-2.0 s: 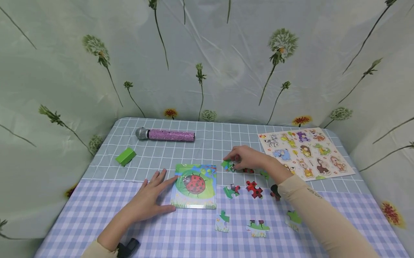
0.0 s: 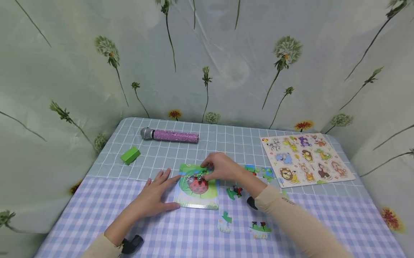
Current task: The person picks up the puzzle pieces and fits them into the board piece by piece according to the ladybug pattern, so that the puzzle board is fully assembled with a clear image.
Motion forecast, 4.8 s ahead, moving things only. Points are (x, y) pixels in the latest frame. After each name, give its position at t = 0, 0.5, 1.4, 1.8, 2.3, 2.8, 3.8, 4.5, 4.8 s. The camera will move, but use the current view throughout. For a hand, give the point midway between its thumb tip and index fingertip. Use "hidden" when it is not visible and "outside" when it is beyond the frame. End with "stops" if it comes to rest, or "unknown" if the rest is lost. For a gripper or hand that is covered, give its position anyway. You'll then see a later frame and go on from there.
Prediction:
green puzzle piece with ladybug eyes: (201, 175) (194, 175) (187, 171) stops
right hand: (200, 175) (193, 177) (187, 175) (185, 175) (186, 175) (186, 175) (195, 173) (227, 166) (239, 167)

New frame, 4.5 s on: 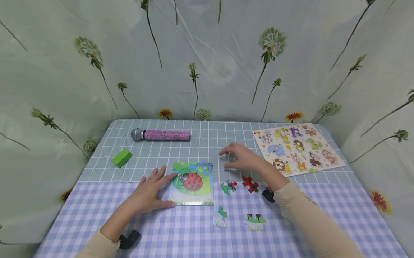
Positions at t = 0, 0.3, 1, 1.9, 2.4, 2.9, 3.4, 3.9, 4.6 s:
blue, green and red edge puzzle piece: (242, 163) (242, 163) (244, 163) (244, 164) (242, 163) (231, 163) (218, 165) (203, 167) (194, 169)
right hand: (220, 162) (233, 162) (241, 165) (242, 166) (240, 165) (229, 165) (216, 166) (200, 168) (190, 170)

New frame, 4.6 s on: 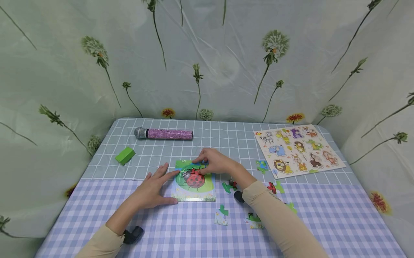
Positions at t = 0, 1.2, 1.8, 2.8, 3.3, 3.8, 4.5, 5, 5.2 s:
right hand: (192, 169) (192, 170) (192, 171) (194, 168) (219, 162) (246, 163) (256, 167) (258, 166) (260, 166)

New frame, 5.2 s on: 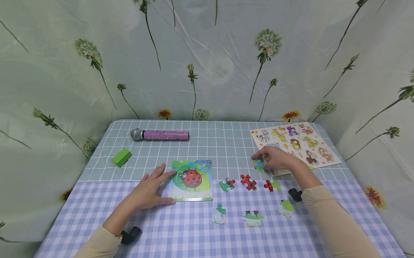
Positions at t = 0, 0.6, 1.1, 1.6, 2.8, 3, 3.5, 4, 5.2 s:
blue and green corner puzzle piece: (259, 164) (257, 164) (249, 162) (236, 162) (203, 167) stops
right hand: (256, 165) (254, 163) (247, 163) (234, 163) (203, 167) (203, 168) stops

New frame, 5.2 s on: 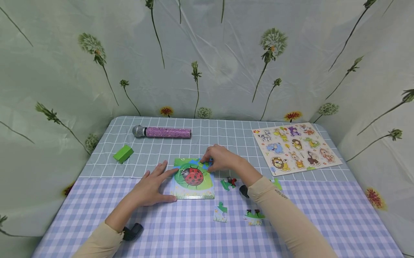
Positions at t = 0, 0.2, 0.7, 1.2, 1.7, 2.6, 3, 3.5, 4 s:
right hand: (202, 168) (202, 168) (202, 168) (208, 168) (220, 179) (230, 186) stops

